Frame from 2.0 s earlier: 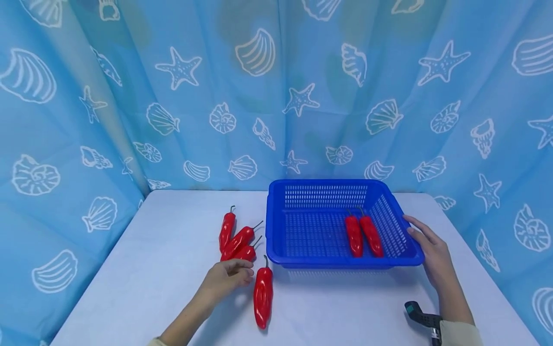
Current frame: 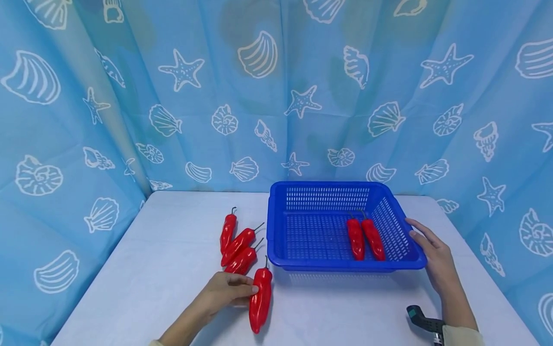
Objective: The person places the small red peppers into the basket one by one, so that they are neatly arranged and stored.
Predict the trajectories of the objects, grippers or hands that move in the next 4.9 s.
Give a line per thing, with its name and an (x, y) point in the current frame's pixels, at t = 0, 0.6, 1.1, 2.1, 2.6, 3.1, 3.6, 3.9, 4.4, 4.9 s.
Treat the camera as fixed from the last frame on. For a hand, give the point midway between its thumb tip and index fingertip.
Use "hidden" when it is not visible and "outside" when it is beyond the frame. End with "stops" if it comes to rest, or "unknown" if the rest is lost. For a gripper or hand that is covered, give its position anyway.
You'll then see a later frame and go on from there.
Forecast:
small red pepper: (260, 299) (252, 292) (251, 284) (259, 263) (267, 255) (276, 246) (283, 240) (288, 236) (297, 230) (306, 228)
left hand: (262, 281) (255, 275) (253, 268) (259, 246) (266, 239) (274, 232) (280, 226) (285, 222) (293, 218) (303, 216)

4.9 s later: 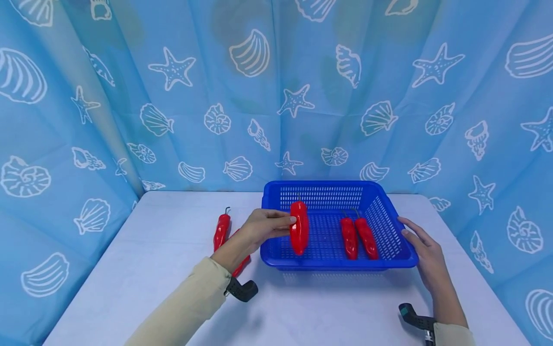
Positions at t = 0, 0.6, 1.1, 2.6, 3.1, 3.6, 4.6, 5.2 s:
small red pepper: (299, 228) (310, 228) (318, 229) (331, 236) (334, 239) stops
left hand: (296, 216) (307, 216) (316, 218) (329, 226) (329, 231) (329, 230) (306, 217) (287, 216)

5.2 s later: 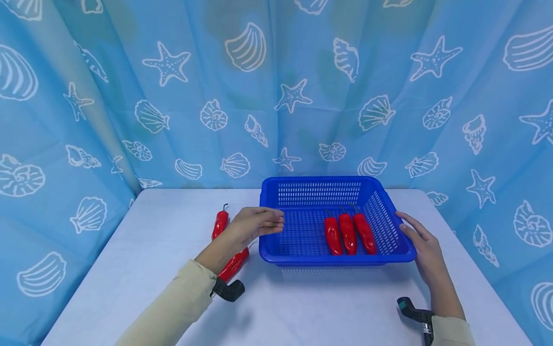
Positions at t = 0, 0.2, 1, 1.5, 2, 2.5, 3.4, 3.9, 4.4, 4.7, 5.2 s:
small red pepper: (232, 266) (232, 266) (232, 266) (232, 266) (227, 265) (229, 267) (233, 262) (232, 252) (236, 241) (240, 237) (249, 230)
left hand: (285, 212) (274, 213) (248, 228) (237, 238) (233, 245) (236, 256) (236, 252) (237, 241) (241, 232) (243, 226) (251, 220)

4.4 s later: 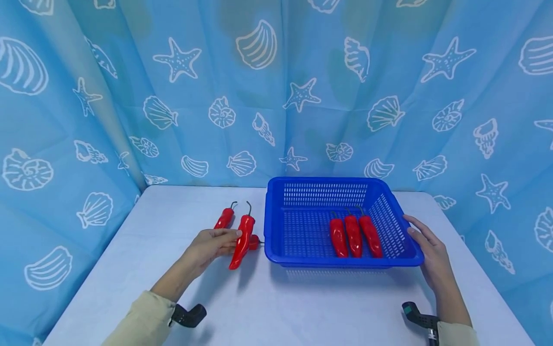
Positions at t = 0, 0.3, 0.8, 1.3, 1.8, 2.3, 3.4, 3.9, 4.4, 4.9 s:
small red pepper: (242, 241) (246, 237) (255, 230) (267, 224) (285, 220) (294, 220) (313, 226) (320, 231) (323, 237) (324, 237)
left hand: (246, 231) (249, 225) (257, 220) (267, 214) (283, 210) (293, 209) (312, 217) (318, 222) stops

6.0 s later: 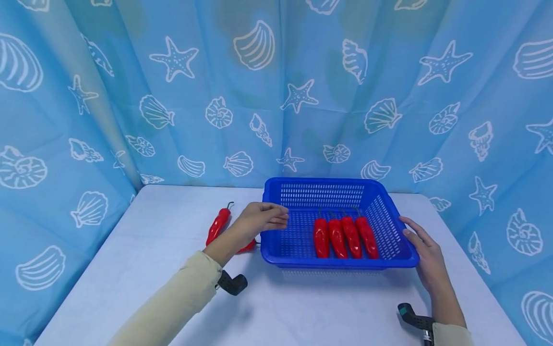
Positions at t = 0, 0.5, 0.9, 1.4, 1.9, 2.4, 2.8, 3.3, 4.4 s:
small red pepper: (245, 248) (245, 248) (245, 248) (245, 248) (230, 248) (232, 247) (231, 243) (229, 234) (241, 224)
left hand: (290, 209) (262, 208) (251, 215) (248, 228) (245, 240) (245, 239) (242, 236) (242, 227) (253, 214)

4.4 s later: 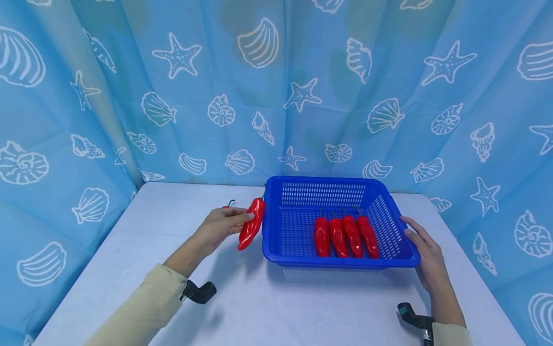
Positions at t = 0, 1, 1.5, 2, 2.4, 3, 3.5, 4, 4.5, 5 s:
small red pepper: (251, 223) (272, 218) (283, 217) (285, 218) (290, 219) (304, 224) (305, 228) (306, 233) (308, 236) (310, 237)
left hand: (255, 212) (273, 206) (284, 207) (286, 208) (291, 210) (304, 216) (306, 222) (307, 226) (305, 229) (309, 230)

